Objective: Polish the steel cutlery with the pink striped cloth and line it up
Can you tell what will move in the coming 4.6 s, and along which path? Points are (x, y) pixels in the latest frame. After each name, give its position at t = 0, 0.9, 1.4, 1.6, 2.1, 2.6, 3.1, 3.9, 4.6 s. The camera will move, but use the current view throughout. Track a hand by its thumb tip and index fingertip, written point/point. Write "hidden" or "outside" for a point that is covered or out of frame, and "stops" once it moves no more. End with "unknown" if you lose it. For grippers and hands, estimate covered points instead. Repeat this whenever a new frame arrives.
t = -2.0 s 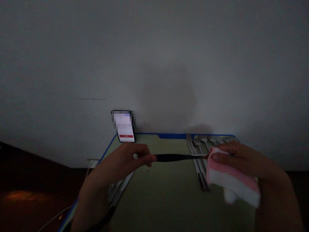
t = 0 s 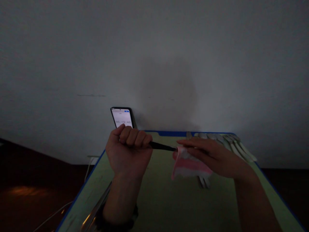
pink and white striped cloth: (189, 165) (186, 151) (187, 150) (191, 153) (182, 161) (179, 158) (204, 177) (187, 171) (178, 170)
steel table knife: (165, 148) (162, 143) (162, 142) (166, 142) (166, 146) (165, 146) (171, 152) (163, 148) (165, 148)
left hand: (128, 126)/(122, 145) (118, 129)/(112, 146) (123, 129)/(118, 144) (122, 129)/(116, 145) (128, 129)/(123, 145) (133, 128)/(129, 145) (119, 127)/(118, 149) (120, 126)/(114, 144) (150, 129)/(150, 141)
right hand: (191, 150)/(178, 141) (199, 144)/(202, 138) (203, 141)/(197, 131) (206, 141)/(198, 134) (179, 152)/(173, 141) (184, 146)/(177, 135) (198, 163)/(196, 167) (185, 157)/(188, 163) (173, 157)/(175, 158)

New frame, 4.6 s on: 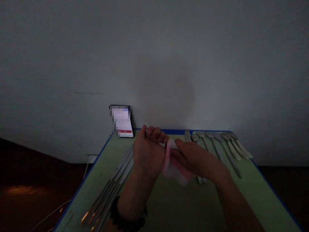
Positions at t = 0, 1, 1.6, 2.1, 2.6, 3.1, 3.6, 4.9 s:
pink and white striped cloth: (176, 165) (187, 174) (206, 171) (199, 181) (198, 174) (191, 158) (162, 187) (186, 189)
steel table knife: (163, 144) (179, 145) (176, 143) (175, 157) (174, 152) (165, 127) (133, 131) (185, 158)
left hand: (149, 125)/(149, 136) (177, 149)/(179, 146) (133, 129)/(130, 125) (162, 152)/(166, 151) (145, 147)/(146, 151) (145, 124)/(146, 121) (114, 117)/(116, 116) (185, 140)/(183, 138)
right hand: (171, 152)/(174, 154) (183, 150)/(175, 159) (199, 155)/(191, 154) (191, 162)/(192, 166) (191, 159)/(192, 164) (196, 143)/(195, 146) (165, 172)/(165, 173) (204, 178)/(200, 168)

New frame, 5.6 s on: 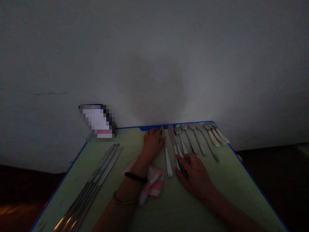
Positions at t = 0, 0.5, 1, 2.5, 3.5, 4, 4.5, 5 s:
steel table knife: (167, 151) (169, 153) (171, 153) (175, 150) stops
left hand: (165, 138)/(163, 131) (168, 148)/(167, 134) (170, 148)/(167, 133) (175, 146)/(171, 132) stops
right hand: (179, 171)/(177, 157) (179, 171)/(179, 157) (179, 171)/(180, 159) (182, 173)/(180, 161) (187, 174)/(181, 162) (184, 174)/(182, 160) (192, 173)/(181, 161) (191, 172)/(183, 160)

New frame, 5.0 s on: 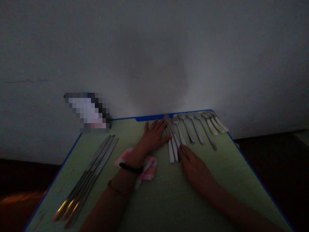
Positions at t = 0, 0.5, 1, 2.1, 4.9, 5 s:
pink and white striped cloth: (143, 167) (143, 167) (143, 167) (141, 160) hidden (163, 120)
steel table knife: (169, 141) (170, 141) (163, 144) stops
steel table knife: (97, 174) (97, 174) (97, 174) (95, 169) (160, 134) (152, 127)
left hand: (171, 137)/(168, 123) (169, 135)/(165, 122) (111, 152)/(111, 143) (99, 158)/(97, 152) (154, 156)/(148, 153) (145, 146)/(142, 146)
right hand: (187, 161)/(179, 149) (182, 157)/(178, 144) (139, 171)/(138, 162) (133, 174)/(127, 164) unknown

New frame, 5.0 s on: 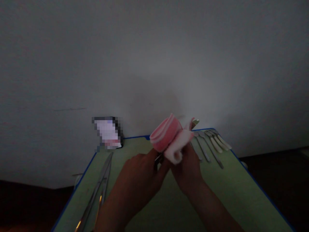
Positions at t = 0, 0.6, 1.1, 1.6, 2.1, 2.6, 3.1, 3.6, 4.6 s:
pink and white striped cloth: (172, 139) (183, 131) (212, 136) (222, 135) (187, 138) (191, 131) (207, 129) (168, 138) (182, 141)
steel table knife: (171, 146) (174, 156) (177, 174) (185, 163) (172, 156) (170, 155) (178, 163) (170, 150) hidden
left hand: (170, 161)/(164, 162) (170, 171)/(169, 179) (177, 187)/(173, 190) (188, 184)/(181, 177) (167, 158)/(165, 162) (162, 164)/(156, 161) (166, 183)/(168, 165) (167, 165)/(174, 158) (169, 167)/(178, 158)
right hand: (186, 133)/(176, 132) (197, 127)/(187, 126) (205, 124)/(210, 135) (218, 125)/(221, 131) (186, 136)/(186, 138) (195, 128)/(193, 131) (212, 125)/(205, 120) (178, 139)/(168, 141) (176, 143)/(178, 147)

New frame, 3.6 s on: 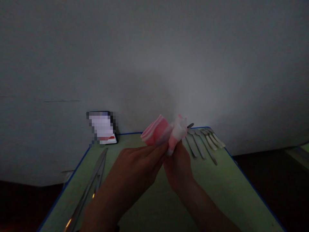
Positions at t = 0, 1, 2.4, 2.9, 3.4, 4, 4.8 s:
pink and white striped cloth: (166, 133) (180, 137) (205, 126) (192, 129) (154, 151) (140, 172) (144, 161)
steel table knife: (169, 143) hidden (169, 153) (177, 155) (169, 129) (144, 149) (149, 147)
left hand: (165, 159)/(171, 152) (166, 162)/(176, 153) (153, 170)/(160, 158) (158, 176)/(162, 183) (137, 139)/(138, 130) (139, 151)/(145, 148) (139, 153)/(144, 150)
right hand: (176, 134)/(166, 135) (174, 139)/(176, 142) (210, 119)/(205, 111) (191, 126)/(186, 117) (160, 143)/(153, 147) (143, 164)/(141, 171) (140, 157)/(139, 160)

